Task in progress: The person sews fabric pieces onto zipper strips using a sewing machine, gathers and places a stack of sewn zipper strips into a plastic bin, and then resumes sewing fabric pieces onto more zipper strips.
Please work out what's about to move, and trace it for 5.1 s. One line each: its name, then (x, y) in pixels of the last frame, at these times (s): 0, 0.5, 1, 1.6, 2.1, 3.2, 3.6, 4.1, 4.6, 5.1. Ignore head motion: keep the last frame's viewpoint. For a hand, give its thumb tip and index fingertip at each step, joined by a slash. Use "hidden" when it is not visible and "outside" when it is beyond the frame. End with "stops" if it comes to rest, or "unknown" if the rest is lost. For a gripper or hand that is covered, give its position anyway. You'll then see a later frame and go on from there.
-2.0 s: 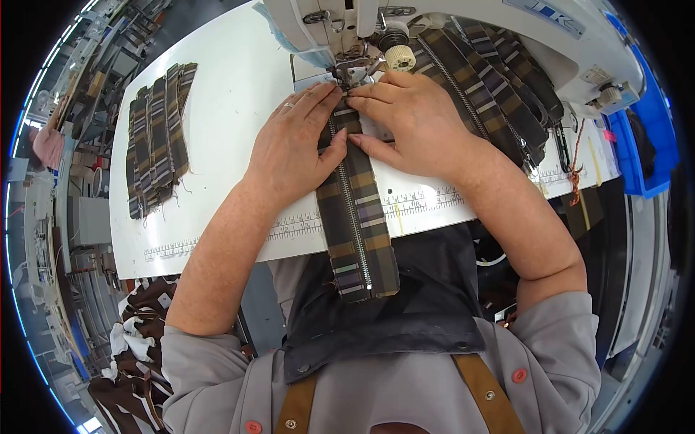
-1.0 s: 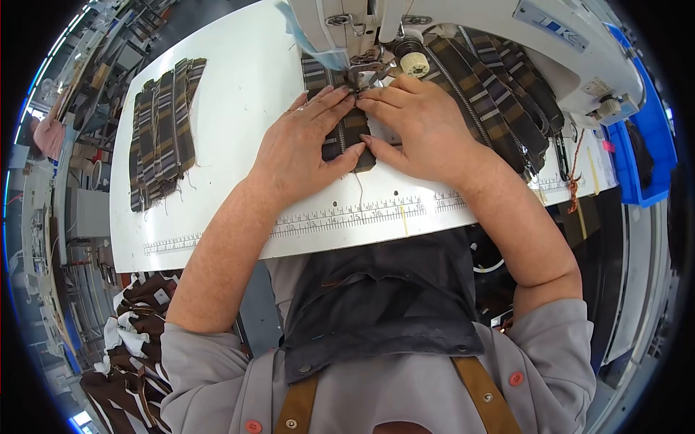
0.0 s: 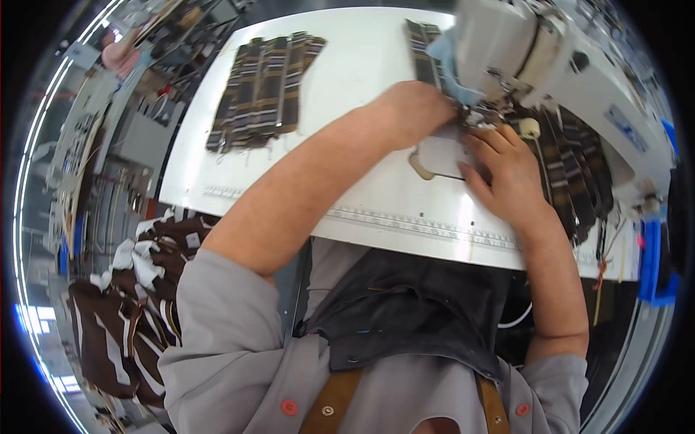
plaid zipper strip: (428, 63) (306, 77) (285, 84) (277, 79) (267, 64) (238, 37) (235, 36) (286, 2) hidden hidden
stack of plaid zipper strips: (261, 91) (261, 91) (274, 92) (287, 97) (285, 86) (268, 45) (258, 44) (247, 83) (201, 168) (220, 269)
left hand: (433, 121)/(444, 114) (301, 122)/(306, 123) (251, 75)/(229, 88) (286, 77)/(258, 61) (274, 77)/(271, 58) (278, 82)/(259, 44) (274, 72)/(263, 46) (243, 77)/(242, 66) (198, 161)/(187, 150) (177, 286)/(190, 258)
right hand: (466, 167)/(468, 141) (472, 166)/(467, 139) (368, 149)/(374, 98) (292, 80)/(315, 62) (286, 64)/(330, 39) (233, 32)/outside (243, 31)/(283, 9) (298, 11)/(296, 13) (204, 125)/(195, 135) (209, 287)/(196, 245)

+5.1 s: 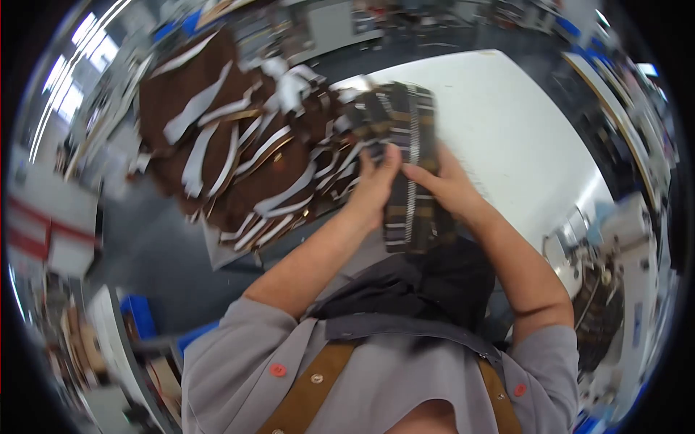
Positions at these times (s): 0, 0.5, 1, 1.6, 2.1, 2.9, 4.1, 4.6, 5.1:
stack of plaid zipper strips: (404, 168) (261, 253) (224, 384) (252, 346) (257, 341) (247, 345) hidden hidden hidden
left hand: (393, 141)/(389, 137) (276, 275)/(265, 245) (224, 382)/(220, 382) (261, 349)/(255, 354) (271, 339)/(259, 345) (258, 323)/(262, 328) (569, 192)/(574, 185) (560, 174)/(565, 166) unknown
right hand: (405, 169)/(410, 137) (425, 156)/(420, 139) (450, 136)/(453, 124) (456, 134)/(459, 126) (453, 136)/(458, 127) (453, 149)/(456, 129) (441, 209)/(447, 181) (452, 205)/(451, 199) (543, 264)/(551, 259)

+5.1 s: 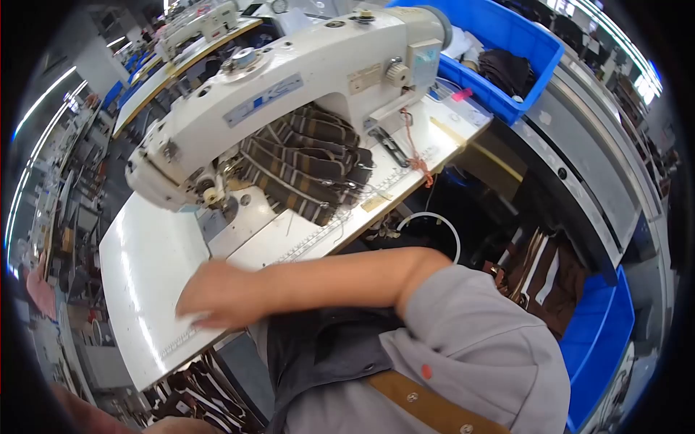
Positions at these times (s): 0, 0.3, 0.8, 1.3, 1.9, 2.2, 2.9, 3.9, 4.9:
right hand: (195, 326)/(189, 317) (536, 251)/(567, 101) unknown

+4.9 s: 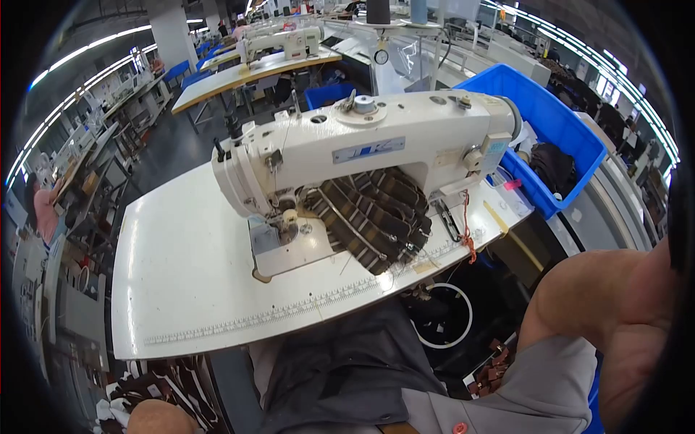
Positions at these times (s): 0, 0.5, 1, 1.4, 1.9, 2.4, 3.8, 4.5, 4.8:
plaid zipper strip: (345, 228) (345, 228) (351, 231) (354, 242) (277, 293) (284, 298) (282, 278) (267, 242) (257, 224)

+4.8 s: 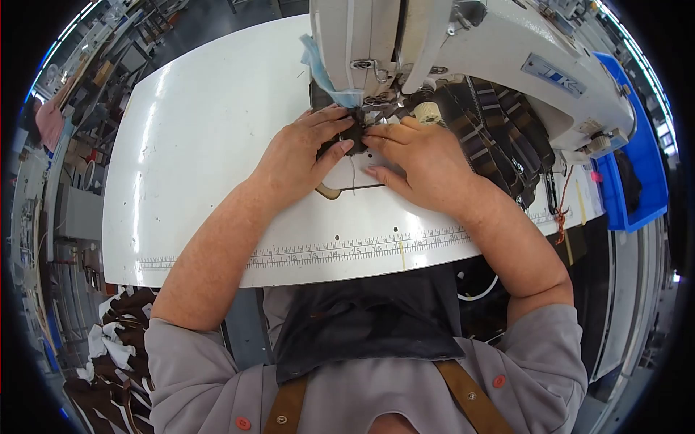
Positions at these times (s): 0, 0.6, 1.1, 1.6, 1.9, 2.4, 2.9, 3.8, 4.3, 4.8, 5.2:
plaid zipper strip: (331, 109) (275, 106) (302, 221) (356, 228) (353, 226) (353, 221) (351, 178) (330, 101) (315, 81) (197, 106) (184, 116)
plaid zipper strip: (482, 150) (482, 150) (482, 150) (482, 150) (482, 150) (482, 150) (482, 150) (482, 150) (482, 150) (459, 172) (469, 174)
left hand: (346, 145)/(346, 121) (316, 131)/(329, 119) (342, 148)/(349, 133) (349, 155)/(352, 129) (353, 153)/(356, 127) (359, 170)/(354, 131) (355, 168)/(355, 133) (351, 157)/(350, 131) (353, 150)/(346, 110) (210, 176)/(203, 153) (225, 178)/(210, 151)
right hand: (372, 174)/(372, 144) (372, 171)/(373, 144) (376, 175)/(373, 154) (376, 163)/(373, 143) (375, 164)/(377, 141) (373, 181)/(376, 144) (372, 179)/(375, 144) (373, 175)/(376, 141) (390, 152)/(398, 132) (440, 132)/(463, 109) (452, 130)/(469, 126)

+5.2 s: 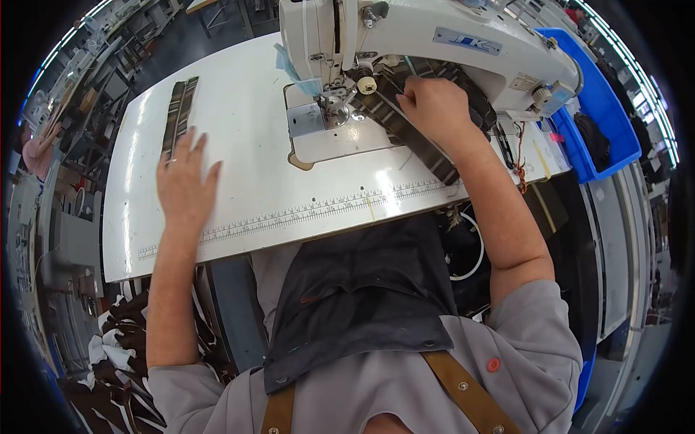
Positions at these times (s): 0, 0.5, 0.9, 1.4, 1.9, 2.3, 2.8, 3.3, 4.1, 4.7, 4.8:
plaid zipper strip: (410, 128) (342, 193) (330, 199) (327, 188) (328, 166) (320, 139) (307, 107) (292, 84) (329, 202) (327, 192) (328, 191)
left hand: (219, 163)/(206, 143) (342, 140)/(312, 108) (324, 152)/(320, 128) (324, 144)/(321, 122) (327, 149)/(323, 118) (324, 149)/(321, 121) (322, 146)/(320, 121) (302, 121)/(312, 107) (323, 149)/(320, 129) (326, 145)/(322, 117) (327, 146)/(322, 118)
right hand: (399, 106)/(414, 100) (361, 192)/(374, 179) (334, 165)/(338, 133) (334, 158)/(338, 125) (337, 156)/(336, 123) (336, 156)/(336, 123) (336, 153)/(336, 122) (336, 151)/(337, 123) (342, 150)/(339, 134) (341, 142)/(337, 125) (340, 142)/(336, 125)

